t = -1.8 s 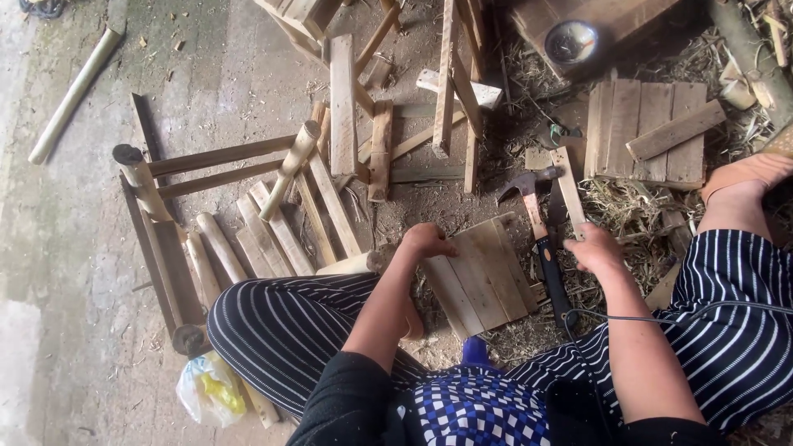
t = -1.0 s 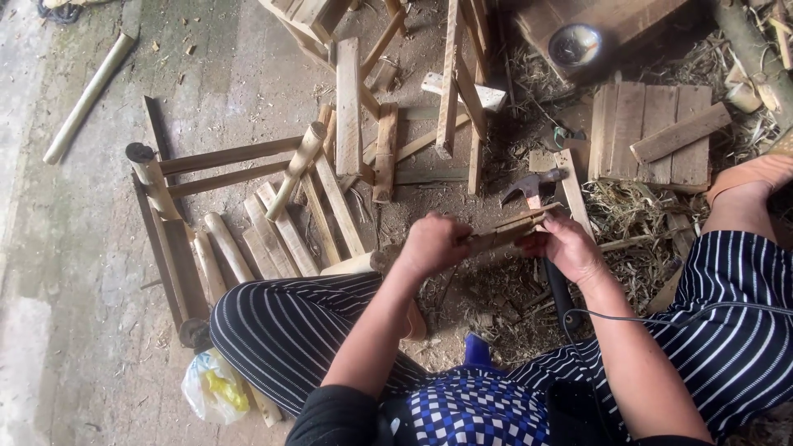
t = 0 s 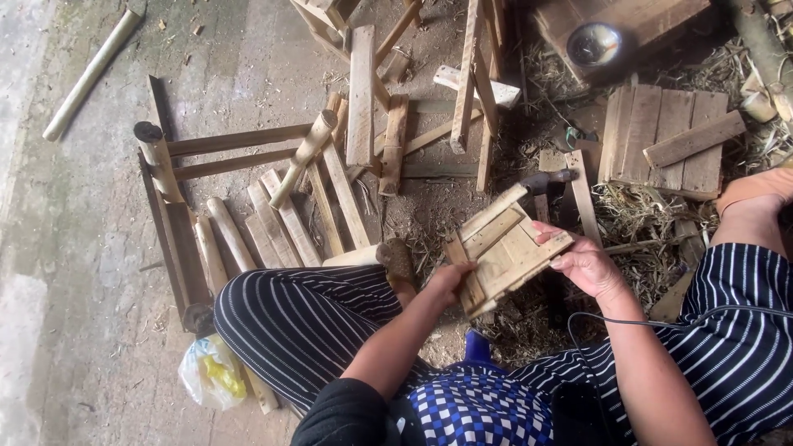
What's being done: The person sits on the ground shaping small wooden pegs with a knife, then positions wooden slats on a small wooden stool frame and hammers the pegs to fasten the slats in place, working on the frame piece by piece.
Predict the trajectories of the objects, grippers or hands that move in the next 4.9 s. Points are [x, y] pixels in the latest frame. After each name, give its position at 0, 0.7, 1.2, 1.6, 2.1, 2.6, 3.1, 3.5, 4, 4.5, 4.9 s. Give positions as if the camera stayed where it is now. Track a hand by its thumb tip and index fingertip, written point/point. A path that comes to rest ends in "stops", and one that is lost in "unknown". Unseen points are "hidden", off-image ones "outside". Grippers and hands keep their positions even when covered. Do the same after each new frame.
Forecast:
square slatted wooden panel: [506, 249] [495, 239] [483, 243] [473, 257] stops
claw hammer with black grip: [545, 221] [545, 221] [545, 221] [545, 221] [538, 229] [523, 195] [533, 186] [538, 220] [523, 186] [532, 161] [529, 147]
left hand: [472, 260]/[458, 264] [478, 265]/[447, 240] [462, 260]/[433, 237] [457, 272]/[434, 258] [447, 270]/[420, 250] [474, 285]/[467, 245] [476, 286]/[468, 245] [471, 275]/[469, 246] [478, 248]/[467, 218] stops
right hand: [555, 266]/[542, 240] [552, 273]/[553, 258] [531, 284]/[533, 276] [526, 292]/[525, 288] [540, 269]/[560, 260] [525, 263]/[535, 248] [558, 257]/[564, 244] [568, 270]/[577, 260] [536, 261]/[543, 245] [548, 243]/[549, 234] [546, 246]/[546, 237]

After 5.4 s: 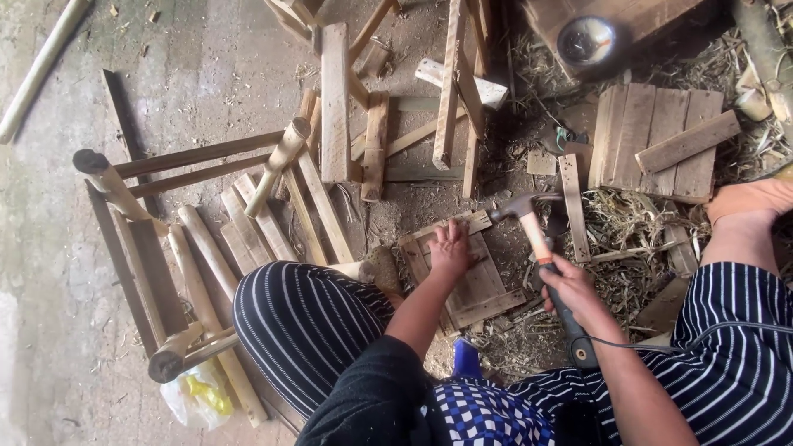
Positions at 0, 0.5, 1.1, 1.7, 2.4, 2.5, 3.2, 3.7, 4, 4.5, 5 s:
claw hammer with black grip: [548, 266] [524, 267] [523, 266] [523, 268] [530, 265] [530, 262] [529, 266] [544, 247] [533, 247] [538, 249] [532, 265]
left hand: [474, 257]/[462, 225] [474, 256]/[449, 222] [475, 262]/[450, 224] [472, 263]/[448, 226] [475, 260]/[447, 224] [476, 262]/[447, 224] [473, 261]/[446, 223] [476, 251]/[450, 212] [472, 243]/[456, 218] [468, 239]/[452, 229] [461, 237]/[442, 223]
right hand: [543, 267]/[546, 250] [532, 286]/[523, 259] [526, 286]/[520, 258] [526, 284]/[521, 260] [531, 280]/[528, 256] [533, 281]/[532, 258] [535, 282]/[529, 260] [535, 260]/[547, 243] [527, 263]/[541, 243] [527, 262]/[529, 250] [532, 257]/[526, 266]

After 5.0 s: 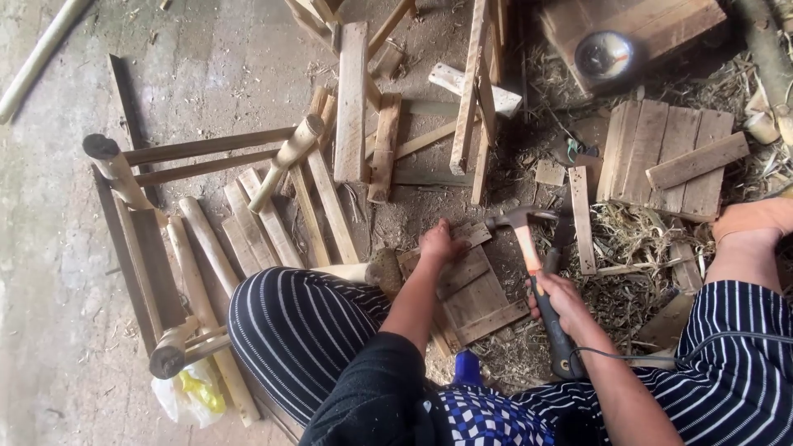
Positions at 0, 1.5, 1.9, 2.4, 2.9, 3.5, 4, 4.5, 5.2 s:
square slatted wooden panel: [465, 285] [469, 290] [481, 289] [495, 274] [443, 260] [464, 267] [457, 258] [475, 264] [508, 241]
claw hammer with black grip: [538, 278] [551, 258] [526, 260] [539, 291] [539, 291] [530, 267] [531, 256] [592, 226] [605, 271]
left hand: [467, 245]/[448, 231] [475, 252]/[463, 241] [486, 266]/[480, 253] [483, 275]/[482, 254] [427, 232]/[408, 238] [428, 273]/[421, 256] [419, 252]/[414, 253] [438, 275]/[435, 276] [472, 263]/[474, 264]
right hand: [538, 270]/[531, 278] [537, 265]/[541, 262] [528, 268]/[535, 253] [527, 272]/[517, 264] [459, 298]/[459, 307] [526, 262]/[536, 261] [533, 281]/[548, 260] [566, 263]/[583, 250] [595, 319]/[595, 265]

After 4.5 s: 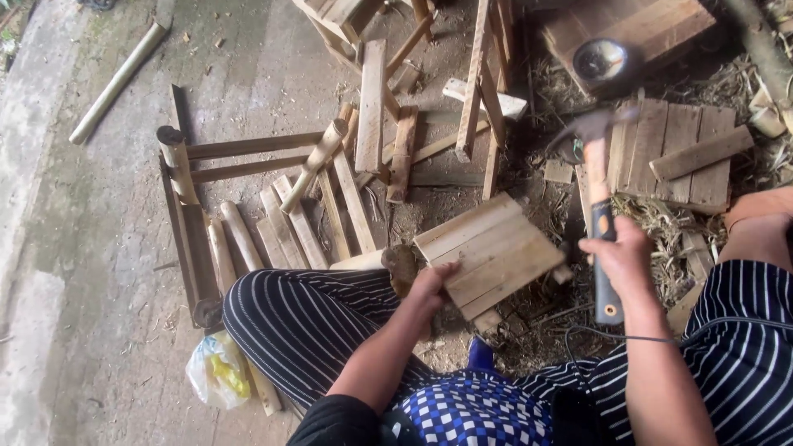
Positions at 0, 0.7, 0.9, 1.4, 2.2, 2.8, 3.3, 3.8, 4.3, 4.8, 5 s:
square slatted wooden panel: [489, 256] [524, 239] [526, 232] [536, 232] [520, 234] [475, 272] [455, 262] [443, 239] [450, 226] stops
claw hammer with black grip: [601, 213] [610, 245] [585, 268] [552, 302] [602, 259] [594, 264] [585, 270] [577, 266] [553, 274] [535, 267] [529, 267]
left hand: [454, 264]/[451, 268] [488, 259]/[490, 261] [494, 246]/[485, 258] [498, 248]/[474, 245] [474, 240]/[478, 245] [442, 292]/[449, 295] [452, 301]/[455, 303] [442, 283]/[445, 284] [466, 273]/[465, 285] [473, 280]/[482, 249] [474, 283]/[482, 248]
right hand: [577, 251]/[594, 239] [602, 294]/[601, 244] [584, 315]/[582, 262] [565, 337]/[552, 300] [599, 302]/[600, 255] [592, 306]/[594, 258] [581, 307]/[584, 262] [568, 303]/[575, 261] [549, 302]/[551, 264] [533, 291]/[535, 261] [530, 294]/[530, 265]

